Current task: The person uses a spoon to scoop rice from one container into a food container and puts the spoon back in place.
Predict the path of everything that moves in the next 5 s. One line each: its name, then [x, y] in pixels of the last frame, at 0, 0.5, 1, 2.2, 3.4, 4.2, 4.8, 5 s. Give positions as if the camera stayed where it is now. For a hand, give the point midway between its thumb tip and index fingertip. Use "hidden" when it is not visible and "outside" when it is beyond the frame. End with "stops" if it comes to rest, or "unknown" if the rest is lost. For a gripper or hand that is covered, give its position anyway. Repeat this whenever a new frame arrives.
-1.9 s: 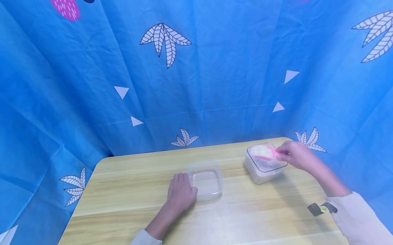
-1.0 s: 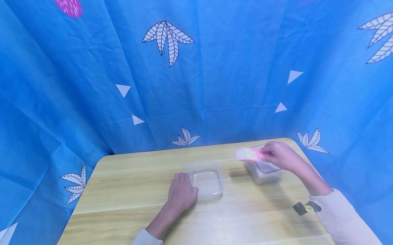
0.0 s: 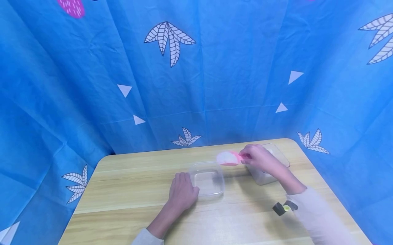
pink plastic scoop: [229, 159] [221, 163] [216, 166] [212, 172] [216, 167] [219, 163] [224, 161] [226, 160]
right hand: [239, 160] [230, 163] [225, 166] [221, 169] [227, 158] [229, 155] [237, 156] [239, 156]

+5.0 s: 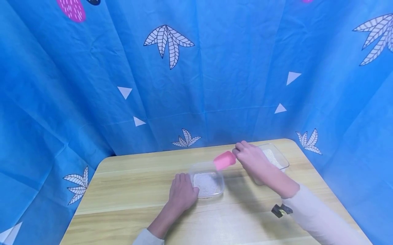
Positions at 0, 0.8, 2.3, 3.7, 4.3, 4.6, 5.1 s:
pink plastic scoop: [225, 160] [234, 157] [255, 151] [272, 152] [274, 154] [273, 155] [269, 158]
right hand: [238, 155] [247, 151] [270, 148] [287, 149] [288, 152] [286, 153] [280, 154]

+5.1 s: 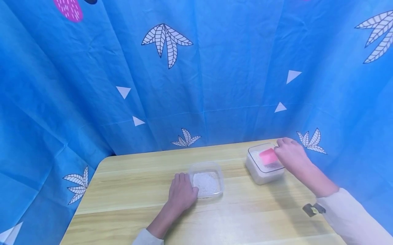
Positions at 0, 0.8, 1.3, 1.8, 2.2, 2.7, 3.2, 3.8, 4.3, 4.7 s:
pink plastic scoop: [269, 157] [263, 159] [259, 160] hidden hidden hidden [265, 160] [266, 161] stops
right hand: [280, 153] [267, 158] [262, 159] [257, 159] [261, 160] [265, 162] [270, 161] [274, 161] [276, 161] [279, 161]

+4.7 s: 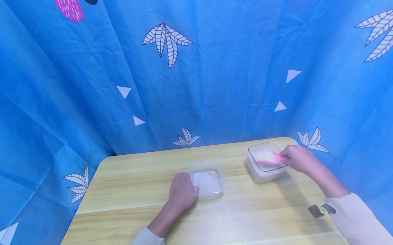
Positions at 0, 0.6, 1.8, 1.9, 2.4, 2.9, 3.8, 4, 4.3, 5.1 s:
pink plastic scoop: [268, 158] [269, 156] [256, 151] [253, 151] [244, 152] [234, 156] [227, 161] [226, 162] [225, 163] [224, 166]
right hand: [279, 160] [282, 158] [267, 153] [265, 153] [255, 154] [245, 157] [236, 162] [236, 163] [236, 164] [233, 164]

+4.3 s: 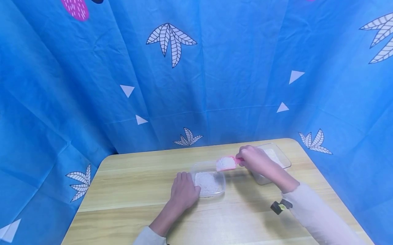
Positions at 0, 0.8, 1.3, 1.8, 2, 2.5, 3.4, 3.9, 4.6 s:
pink plastic scoop: [227, 163] [226, 166] [222, 169] [219, 169] [219, 168] [221, 168] [225, 162] [237, 153] [254, 147]
right hand: [238, 164] [235, 164] [233, 166] [228, 165] [229, 165] [231, 161] [236, 158] [249, 150] [266, 147]

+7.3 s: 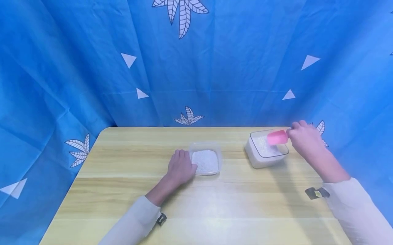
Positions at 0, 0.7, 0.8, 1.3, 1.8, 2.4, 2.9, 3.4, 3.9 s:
pink plastic scoop: [278, 137] [271, 141] [270, 142] [265, 143] [262, 144] hidden hidden [264, 146] [263, 146]
right hand: [291, 136] [280, 139] [278, 140] [272, 142] [268, 144] [264, 144] [266, 145] [267, 148] [272, 145]

